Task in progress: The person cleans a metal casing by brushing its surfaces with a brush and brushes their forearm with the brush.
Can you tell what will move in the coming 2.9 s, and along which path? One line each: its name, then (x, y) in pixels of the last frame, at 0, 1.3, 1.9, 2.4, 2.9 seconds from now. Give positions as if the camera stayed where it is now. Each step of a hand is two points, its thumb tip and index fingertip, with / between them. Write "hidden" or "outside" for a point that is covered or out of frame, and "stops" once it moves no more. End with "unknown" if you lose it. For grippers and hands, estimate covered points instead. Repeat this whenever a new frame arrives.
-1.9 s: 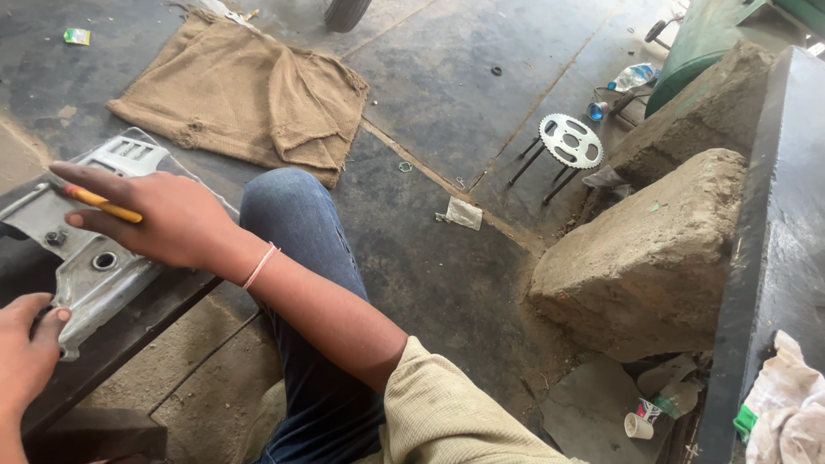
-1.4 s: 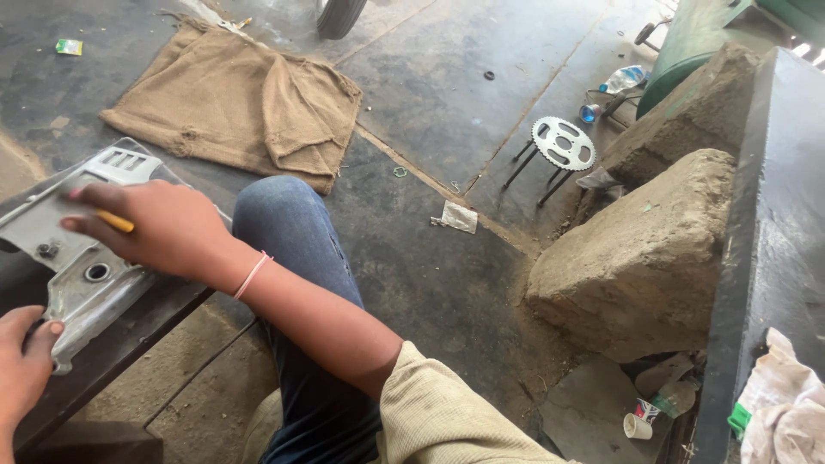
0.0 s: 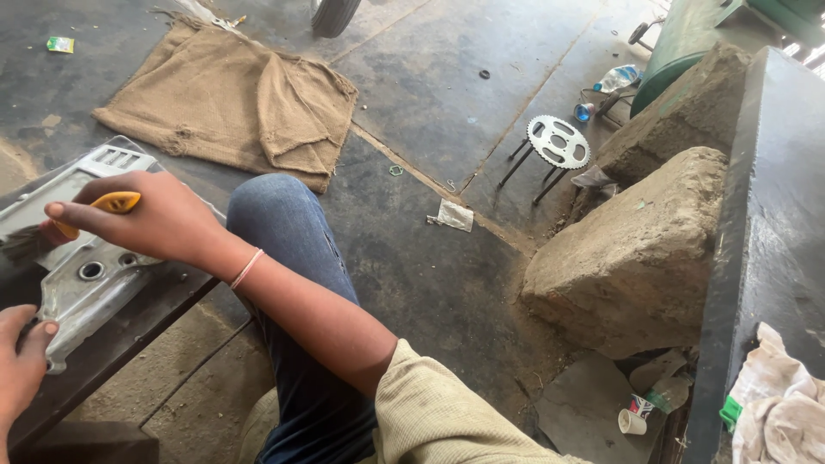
right hand: (49, 218)/(73, 224) (51, 230)/(55, 222) (57, 228)/(59, 217) (47, 237)/(56, 232) (58, 210)/(61, 211)

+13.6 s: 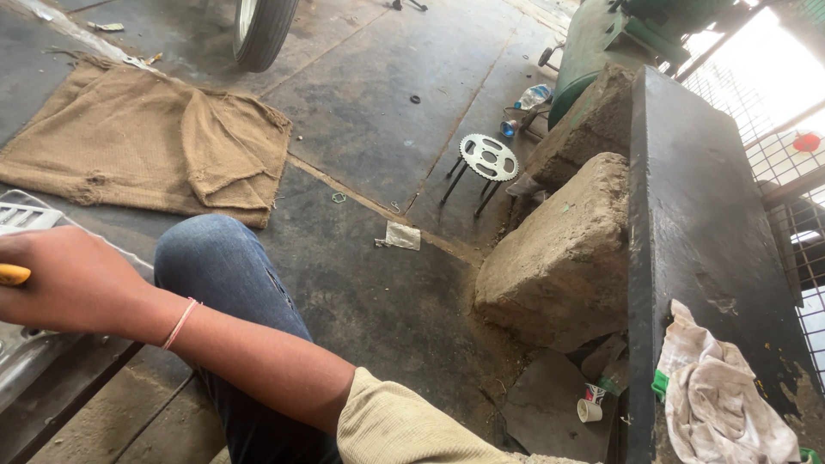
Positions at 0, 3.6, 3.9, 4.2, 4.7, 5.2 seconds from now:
yellow-handled brush: (10, 273) (13, 292) (6, 286) outside outside outside
right hand: outside outside/(13, 293) outside outside outside outside

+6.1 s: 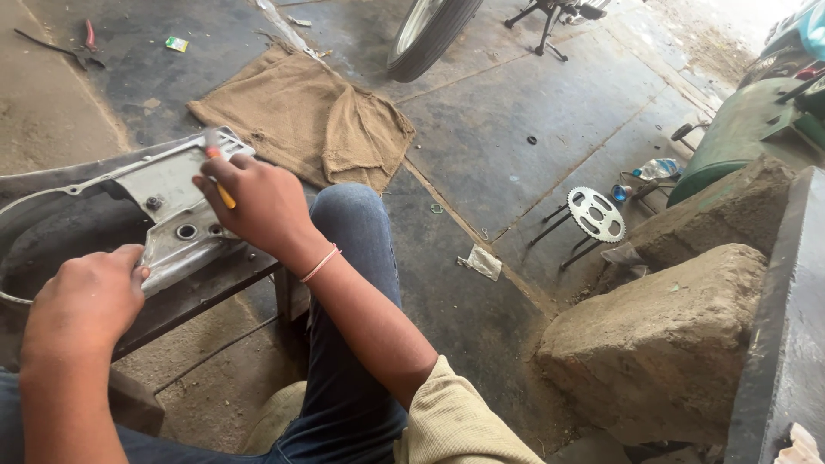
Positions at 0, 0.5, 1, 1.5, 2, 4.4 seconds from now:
yellow-handled brush: (219, 174) (223, 162) (218, 173) (220, 179) (211, 182) (199, 185)
left hand: (139, 268)/(135, 252) (145, 267)/(141, 253) (147, 267)/(142, 250) (149, 266)/(145, 254) (145, 269)/(141, 256) (144, 276)/(122, 263)
right hand: (197, 182)/(202, 166) (202, 168)/(206, 165) (194, 174)/(195, 167) (198, 177)/(201, 175) (186, 182)/(188, 176) (182, 192)/(177, 183)

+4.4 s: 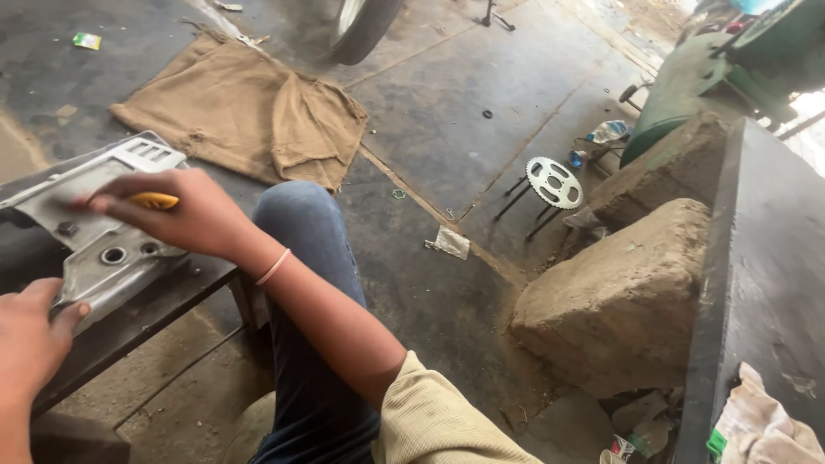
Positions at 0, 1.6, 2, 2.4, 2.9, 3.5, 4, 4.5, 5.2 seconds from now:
yellow-handled brush: (119, 201) (134, 208) (102, 197) (112, 189) (113, 186) (114, 186) (116, 189) (102, 203) (100, 207)
right hand: (99, 212)/(93, 202) (116, 223)/(123, 209) (83, 208)/(83, 201) (90, 209)/(88, 195) (88, 201)/(92, 193) (89, 200)/(92, 189) (93, 203)/(94, 189) (86, 216)/(82, 207) (89, 213)/(91, 207)

